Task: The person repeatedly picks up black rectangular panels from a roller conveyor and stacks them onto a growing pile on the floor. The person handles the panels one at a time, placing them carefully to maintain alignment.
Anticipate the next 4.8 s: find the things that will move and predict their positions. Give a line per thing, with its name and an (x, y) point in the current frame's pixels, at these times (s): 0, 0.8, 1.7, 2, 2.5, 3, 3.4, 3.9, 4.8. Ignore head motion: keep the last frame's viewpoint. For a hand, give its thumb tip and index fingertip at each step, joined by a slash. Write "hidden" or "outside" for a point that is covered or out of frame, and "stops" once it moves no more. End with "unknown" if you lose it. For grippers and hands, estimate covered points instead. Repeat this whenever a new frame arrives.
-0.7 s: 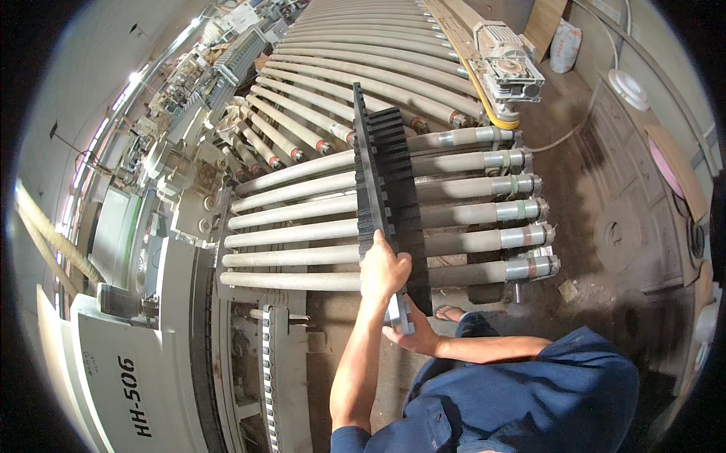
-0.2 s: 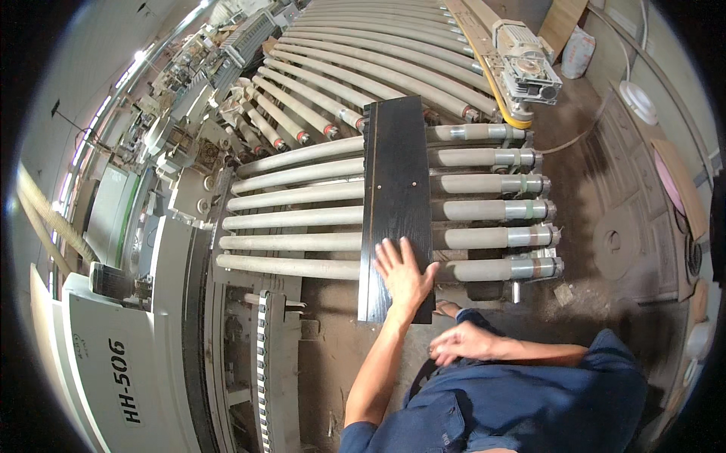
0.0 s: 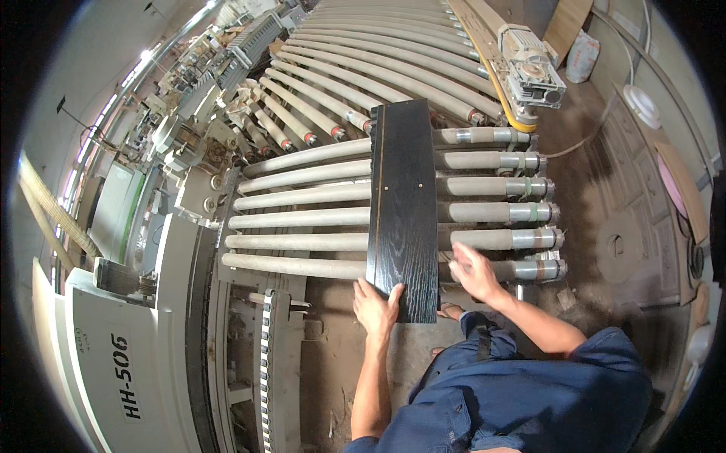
black wood-grain panel: (404, 204) (400, 208) (397, 212) (395, 211) (410, 206) (450, 213) (428, 217) stops
black grooved panel: hidden hidden (239, 335) (239, 335) (239, 335) (239, 335) (239, 335) (233, 309) (256, 240)
left hand: (400, 287)/(360, 278) (389, 296)/(372, 282) (375, 332)/(381, 329) (397, 329)/(402, 327) (397, 324)/(396, 321) (419, 302)/(415, 299) (384, 342)/(395, 335) (404, 427)/(411, 424) (406, 404)/(411, 402)
right hand: (453, 264)/(457, 243) (425, 249)/(439, 225) (426, 181)/(436, 157) (397, 121)/(405, 114) (422, 107)/(432, 109) (452, 94)/(461, 84) (325, 275)/(312, 257) (327, 294)/(301, 282) (335, 234)/(318, 217)

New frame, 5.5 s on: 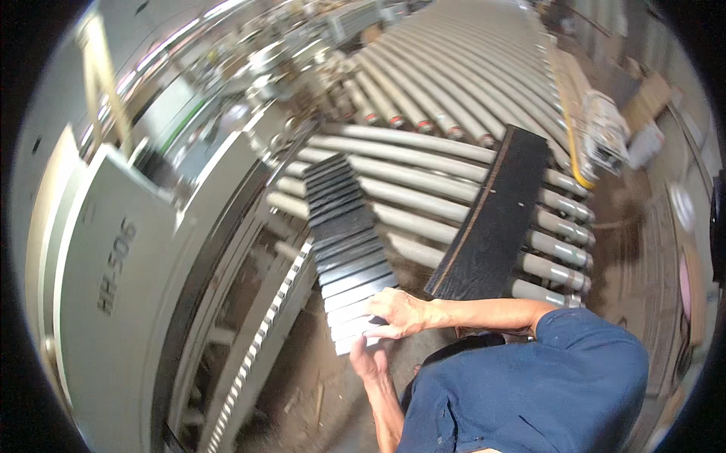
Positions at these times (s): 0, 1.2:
black grooved panel: (346, 249) (512, 208)
left hand: (360, 337)/(360, 324) (441, 307)/(441, 311)
right hand: (372, 336)/(365, 314) (516, 231)/(531, 224)

